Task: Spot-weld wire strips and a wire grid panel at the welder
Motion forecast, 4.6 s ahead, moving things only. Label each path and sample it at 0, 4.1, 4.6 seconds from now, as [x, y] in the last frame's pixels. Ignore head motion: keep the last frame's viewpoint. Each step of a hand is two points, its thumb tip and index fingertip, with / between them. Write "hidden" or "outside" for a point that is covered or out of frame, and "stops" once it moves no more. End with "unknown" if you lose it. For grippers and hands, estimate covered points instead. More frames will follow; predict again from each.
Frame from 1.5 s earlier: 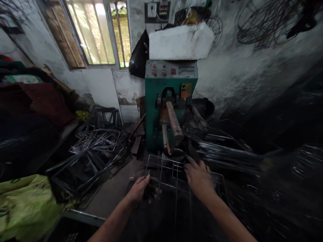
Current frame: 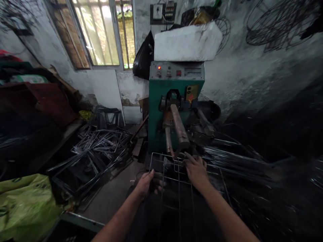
rectangular wire grid panel: [184, 196] [177, 209] [177, 208]
left hand: [155, 169]/[161, 177] [137, 181]/[140, 192] [137, 182]/[141, 193]
right hand: [187, 164]/[182, 162] outside outside/[176, 239]

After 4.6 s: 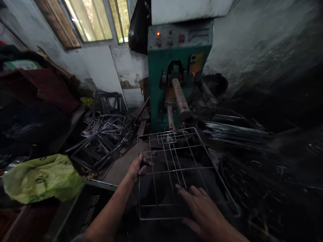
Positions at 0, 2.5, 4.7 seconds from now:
rectangular wire grid panel: [178, 169] [180, 158] [182, 159]
left hand: [142, 153]/[146, 162] [151, 139]/[152, 147] [150, 139]/[152, 147]
right hand: [192, 218]/[176, 190] [190, 201]/[175, 177] [191, 203]/[176, 176]

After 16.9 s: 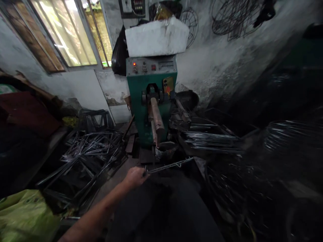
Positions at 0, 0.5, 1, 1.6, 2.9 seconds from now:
rectangular wire grid panel: [166, 167] [162, 160] [166, 158] [164, 151] [162, 149]
left hand: [147, 175]/[144, 176] [147, 170]/[143, 172] [153, 168]/[149, 170] [151, 160]/[148, 162] [154, 155]/[151, 158]

